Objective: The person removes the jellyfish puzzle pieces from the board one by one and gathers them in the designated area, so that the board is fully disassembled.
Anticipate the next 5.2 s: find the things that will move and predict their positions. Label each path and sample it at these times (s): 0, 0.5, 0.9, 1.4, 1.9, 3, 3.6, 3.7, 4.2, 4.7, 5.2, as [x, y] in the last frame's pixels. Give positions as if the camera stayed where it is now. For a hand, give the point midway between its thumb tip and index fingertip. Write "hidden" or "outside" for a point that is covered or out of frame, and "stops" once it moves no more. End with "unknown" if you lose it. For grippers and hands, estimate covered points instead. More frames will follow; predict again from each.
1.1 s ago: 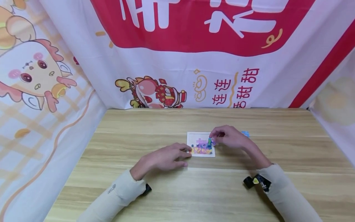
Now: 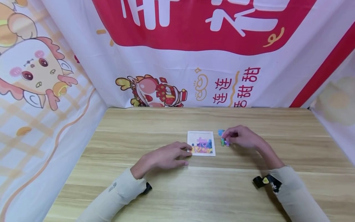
pink and purple puzzle piece: [202, 142] [202, 142] [202, 142] [202, 142] [202, 142] [201, 142] [202, 141] [202, 141] [204, 140] [214, 142] [226, 142]
right hand: [221, 140] [220, 140] [220, 140] [219, 140] [211, 138] [198, 142] [198, 141] [198, 140] [200, 137] [211, 137] [223, 138]

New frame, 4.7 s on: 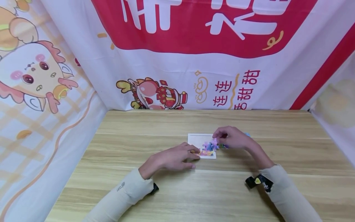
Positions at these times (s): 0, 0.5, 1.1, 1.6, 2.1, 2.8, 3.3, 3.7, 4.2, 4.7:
pink and purple puzzle piece: [214, 144] [227, 144] [235, 144] stops
right hand: [212, 140] [223, 140] [232, 141] [232, 140] [232, 143] [223, 141] [213, 142] [208, 143] [205, 145] [205, 144]

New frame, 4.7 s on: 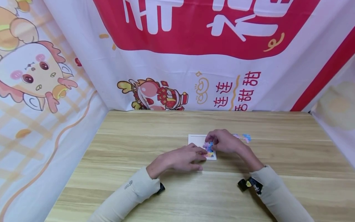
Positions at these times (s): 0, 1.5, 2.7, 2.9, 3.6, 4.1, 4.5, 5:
pink and blue puzzle piece: [209, 146] [225, 146] [246, 146] [247, 146] stops
right hand: [205, 145] [220, 142] [242, 143] [243, 143] [244, 144] [245, 146] [244, 146] [237, 145]

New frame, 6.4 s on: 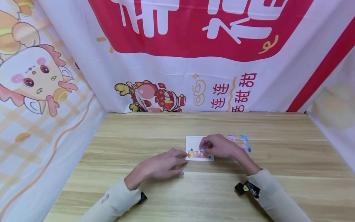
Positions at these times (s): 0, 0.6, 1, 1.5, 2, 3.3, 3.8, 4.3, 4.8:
yellow and orange corner puzzle piece: [191, 154] [191, 154] [191, 154] [191, 153] [192, 153] [212, 154] [218, 154] [222, 154] [225, 156]
right hand: [199, 151] [192, 154] [191, 154] [190, 152] [190, 150] [210, 149] [214, 149] [219, 150] [221, 152]

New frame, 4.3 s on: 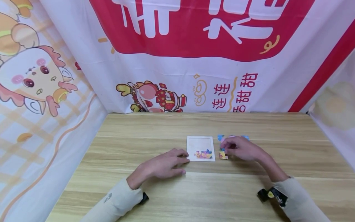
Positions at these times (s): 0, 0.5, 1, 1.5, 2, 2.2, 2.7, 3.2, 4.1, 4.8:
right hand: [220, 150] [222, 152] [222, 155] [222, 156] [217, 153] [213, 152] [205, 152] [199, 154] stops

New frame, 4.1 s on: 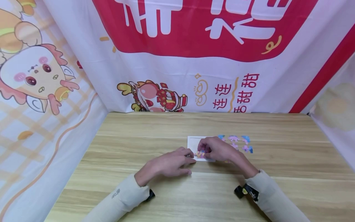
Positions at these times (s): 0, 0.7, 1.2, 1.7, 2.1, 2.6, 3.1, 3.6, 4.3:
pink and orange puzzle piece: [201, 155] [201, 155] [207, 156] [220, 156] [230, 157] [236, 158] [235, 158] stops
right hand: [199, 154] [200, 153] [207, 153] [219, 152] [228, 153] [234, 155] [233, 158] [233, 158] [224, 154]

